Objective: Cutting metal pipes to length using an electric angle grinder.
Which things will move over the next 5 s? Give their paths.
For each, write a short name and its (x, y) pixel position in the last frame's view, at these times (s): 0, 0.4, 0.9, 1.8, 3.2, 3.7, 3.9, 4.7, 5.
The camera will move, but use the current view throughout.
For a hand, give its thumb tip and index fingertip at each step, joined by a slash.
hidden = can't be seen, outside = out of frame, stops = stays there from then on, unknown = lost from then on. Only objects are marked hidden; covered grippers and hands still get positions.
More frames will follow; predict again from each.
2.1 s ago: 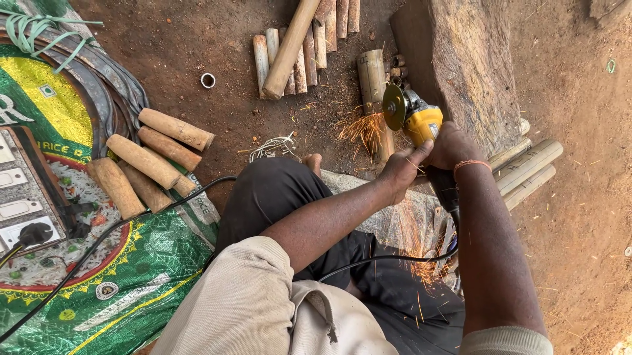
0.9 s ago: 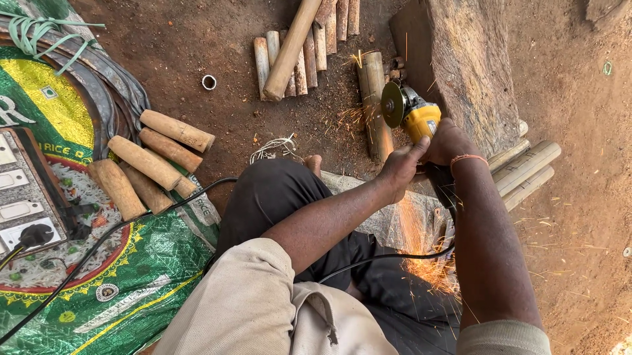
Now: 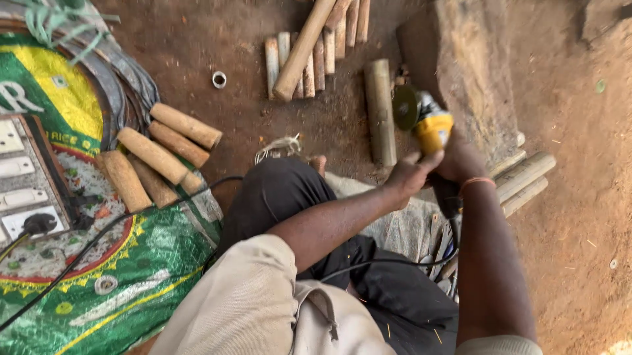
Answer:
yellow and black angle grinder: (433, 139) (429, 141) (431, 140) (489, 157) (521, 321) (512, 309) (515, 298) (508, 278) (516, 278)
thick beige pipe with dark markings: (380, 112) (380, 112) (380, 112) (380, 112) (380, 112) (391, 109) (378, 107) (394, 104) (396, 101)
left hand: (437, 150)/(430, 155) (433, 151)/(433, 161) (433, 148)/(433, 159) (470, 188)/(461, 157) (356, 238)/(344, 223) (426, 158)/(400, 144) (411, 151)/(382, 132) (421, 139)/(391, 117) (414, 135)/(387, 114)
right hand: (429, 164)/(449, 143) (426, 165)/(448, 143) (426, 167)/(447, 144) (468, 170)/(479, 148) (526, 331)/(508, 301) (517, 316)/(505, 287) (517, 306)/(499, 279) (505, 287)/(488, 264) (511, 288)/(495, 264)

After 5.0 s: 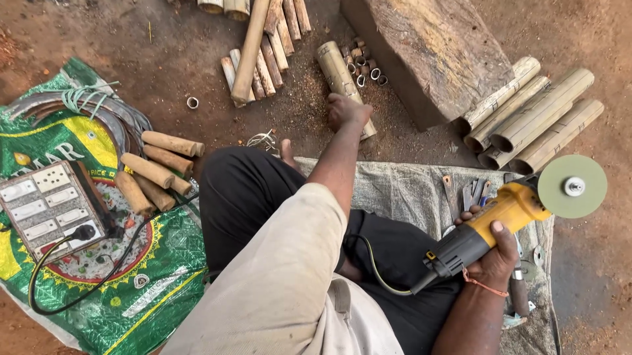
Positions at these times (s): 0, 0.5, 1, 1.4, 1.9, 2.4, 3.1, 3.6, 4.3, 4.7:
yellow and black angle grinder: (506, 214) (487, 215) (483, 210) (442, 160) (410, 149) (411, 145) (408, 139) (409, 135) (413, 143) (413, 143)
thick beige pipe with dark markings: (347, 91) (336, 85) (341, 92) (334, 95) stops
left hand: (368, 112)/(336, 103) (356, 107)/(329, 99) (365, 104)/(330, 106) (421, 205)/(420, 189) (407, 155)/(418, 165) (409, 152)/(420, 158) (405, 150)/(420, 155) (407, 142)/(418, 154) (410, 150)/(422, 159) (410, 150)/(425, 159)
right hand: (496, 225)/(484, 207) (480, 224)/(473, 206) (472, 219)/(465, 204) (424, 173)/(441, 150) (412, 171)/(431, 144) (415, 172)/(432, 140) (411, 158)/(432, 138) (413, 152)/(431, 135) (416, 164)/(436, 139) (419, 168)/(437, 141)

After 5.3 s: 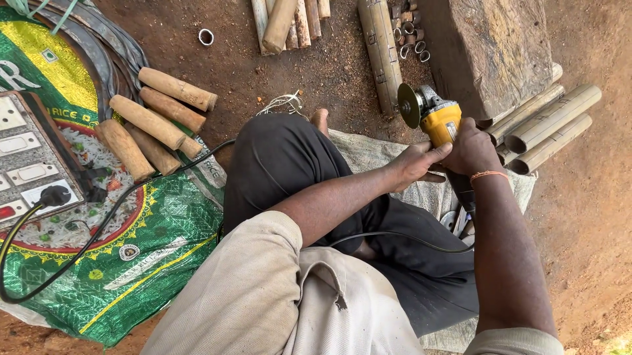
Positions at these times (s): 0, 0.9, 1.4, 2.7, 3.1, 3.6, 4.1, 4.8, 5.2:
yellow and black angle grinder: (443, 132) (445, 130) (444, 129) (453, 132) stops
left hand: (448, 145)/(449, 152) (446, 143)/(451, 151) (443, 139)/(451, 152) (455, 139)/(450, 147) (454, 138)/(452, 146) (453, 138)/(454, 148) (464, 143)/(457, 146) stops
right hand: (442, 155)/(466, 133) (440, 155)/(470, 130) (441, 155)/(471, 129) (450, 154)/(475, 134) (452, 153)/(477, 133) (447, 157)/(477, 134) (456, 159)/(481, 136) (451, 164)/(482, 135) (450, 163)/(484, 135)

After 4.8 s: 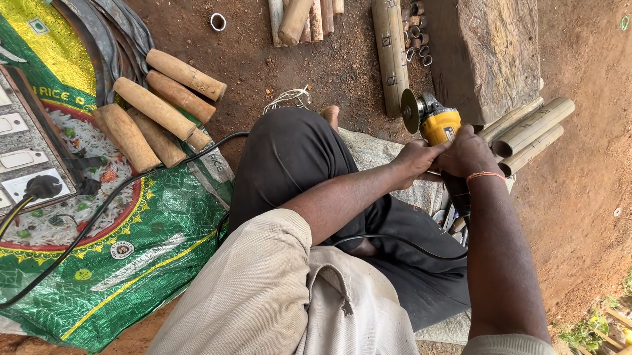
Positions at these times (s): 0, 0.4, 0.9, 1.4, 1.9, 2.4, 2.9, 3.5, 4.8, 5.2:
left hand: (447, 143)/(441, 151) (447, 143)/(442, 154) (446, 143)/(443, 156) (445, 144)/(443, 155) (444, 146)/(441, 159) (444, 148)/(441, 160) (443, 150)/(441, 160) (454, 150)/(448, 153) stops
right hand: (436, 164)/(466, 139) (436, 164)/(468, 138) (433, 165)/(467, 139) (430, 166)/(465, 141) (431, 166)/(464, 143) (430, 169)/(470, 141) (433, 169)/(465, 146) (442, 158)/(474, 141) (448, 163)/(474, 147) (450, 166)/(468, 141)

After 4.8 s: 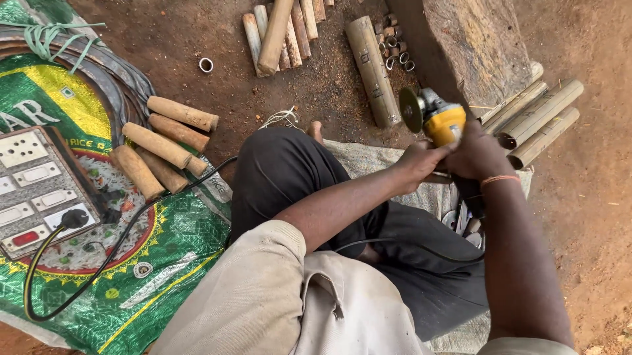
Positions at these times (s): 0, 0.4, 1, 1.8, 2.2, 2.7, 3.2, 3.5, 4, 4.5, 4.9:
yellow and black angle grinder: (447, 133) (443, 132) (444, 129) (452, 138) (476, 141) (436, 42) (422, 24) (424, 29) (421, 34) (414, 36) (416, 31)
left hand: (454, 146)/(447, 148) (452, 142)/(446, 149) (453, 140)/(446, 148) (457, 149)/(454, 154) (480, 163)/(470, 154) (440, 51)/(439, 65) (429, 28)/(430, 48) (431, 33)/(432, 51) (426, 39)/(429, 56) (414, 44)/(421, 56) (418, 35)/(422, 51)
right hand: (444, 154)/(470, 134) (447, 157)/(464, 129) (450, 158)/(466, 131) (456, 160)/(470, 141) (460, 174)/(501, 143) (432, 74)/(461, 38) (420, 52)/(446, 27) (421, 57)/(448, 27) (419, 60)/(446, 32) (416, 63)/(441, 36) (414, 61)/(441, 34)

